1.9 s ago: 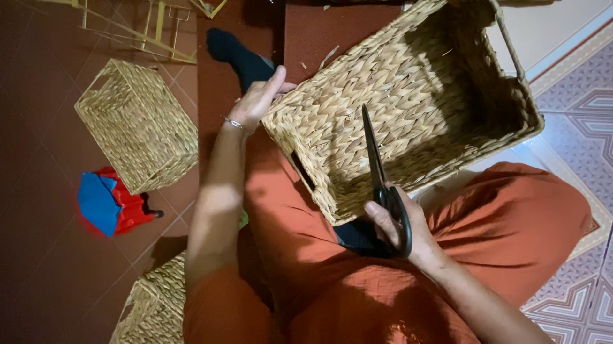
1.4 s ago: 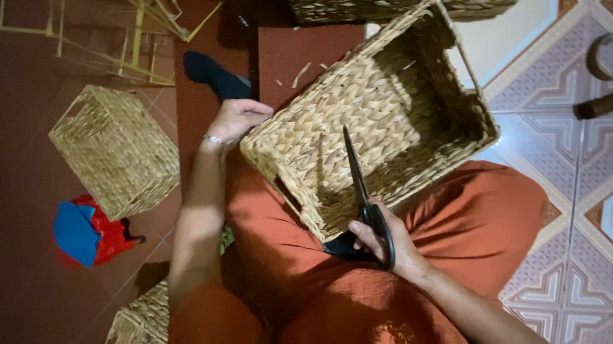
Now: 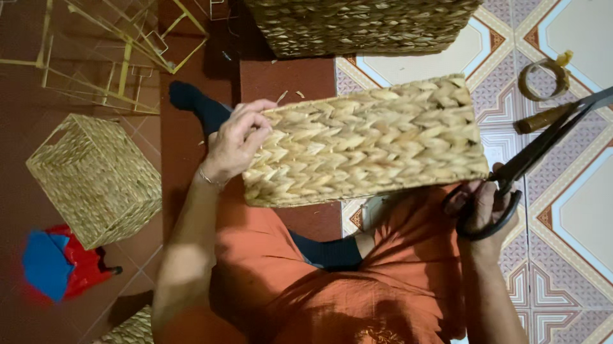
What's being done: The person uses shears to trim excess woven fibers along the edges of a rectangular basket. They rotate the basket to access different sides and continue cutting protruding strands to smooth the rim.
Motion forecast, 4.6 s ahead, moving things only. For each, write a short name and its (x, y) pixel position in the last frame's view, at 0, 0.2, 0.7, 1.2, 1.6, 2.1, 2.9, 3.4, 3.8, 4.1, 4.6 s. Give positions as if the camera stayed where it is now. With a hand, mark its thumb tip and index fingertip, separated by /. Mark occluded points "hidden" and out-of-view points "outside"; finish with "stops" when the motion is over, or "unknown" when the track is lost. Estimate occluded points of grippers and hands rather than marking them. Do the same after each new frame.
rectangular woven basket: (364, 143) (365, 154) (361, 153) (360, 160) (365, 164) (365, 166) (368, 167) (367, 167) (361, 162) stops
black-handled shears: (512, 172) (526, 179) (492, 186) (398, 198) (360, 188) (347, 187) (347, 180) (371, 185) (459, 171) (485, 168) (486, 174)
left hand: (267, 129)/(265, 130) (268, 148)/(266, 144) (262, 148)/(263, 145) (262, 150)/(261, 149) (265, 155)/(260, 152) (264, 161)/(263, 154) (267, 158)/(265, 149) (235, 142)/(237, 141) (244, 151)/(238, 137) (249, 149)/(249, 140) (257, 144)/(245, 140)
right hand: (490, 184)/(494, 166) (501, 189)/(509, 178) (474, 215)/(500, 182) (420, 225)/(415, 186) (381, 212)/(363, 169) (369, 212)/(351, 169) (393, 187)/(367, 171) (405, 210)/(381, 171) (449, 205)/(464, 161) (472, 204)/(499, 167) (462, 197)/(486, 175)

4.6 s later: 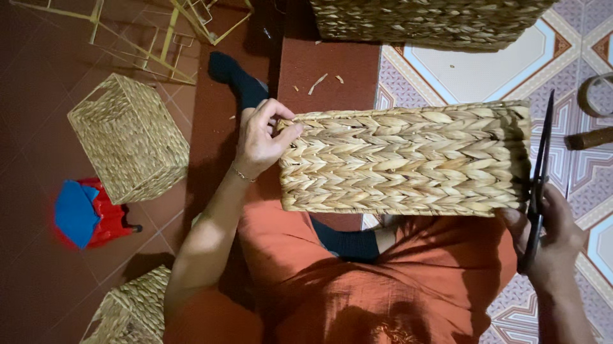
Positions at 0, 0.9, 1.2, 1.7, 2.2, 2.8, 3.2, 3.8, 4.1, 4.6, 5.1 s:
rectangular woven basket: (406, 161) (405, 152) (405, 153) (407, 156) (406, 157) (407, 156) (408, 157) (406, 160) (408, 158) (395, 158) (389, 155)
black-handled shears: (538, 189) (502, 209) (461, 218) (436, 206) (436, 207) (524, 199) (518, 200) (509, 207) (541, 207) (595, 198) (543, 147)
left hand: (302, 126)/(291, 120) (369, 169)/(381, 160) (363, 164)/(373, 158) (368, 161)/(382, 159) (379, 155)/(385, 153) (353, 150)/(360, 151) (363, 158)/(364, 155) (356, 160)/(364, 153) (350, 168)/(358, 158) (288, 135)/(290, 115) (285, 137)/(296, 128)
right hand: (507, 209)/(538, 190) (494, 236)/(524, 201) (473, 249)/(480, 209) (462, 231)/(447, 190) (459, 230)/(448, 189) (502, 230)/(539, 199) (498, 234)/(537, 197) (492, 235)/(528, 199) (515, 236)/(555, 206) (592, 207)/(573, 195) (532, 164)/(536, 148)

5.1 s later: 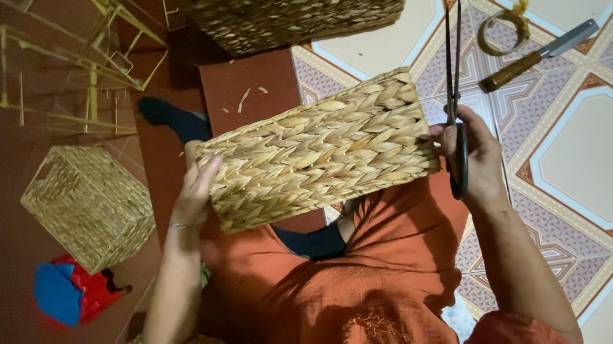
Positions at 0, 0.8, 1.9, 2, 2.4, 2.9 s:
rectangular woven basket: (321, 153) (298, 121) (306, 115) (307, 113) (300, 116) (297, 117)
black-handled shears: (453, 110) (437, 115) (418, 136) (425, 124) (456, 124) (426, 176)
left hand: (218, 162)/(229, 150) (212, 180)/(187, 143) (217, 176)/(215, 158) (220, 176)/(216, 158) (285, 183)/(280, 178) (299, 184)/(303, 176)
right hand: (448, 128)/(449, 111) (449, 122)/(427, 124) (410, 152)/(414, 134) (418, 141)/(423, 125) (449, 145)/(448, 136) (418, 212)/(435, 168)

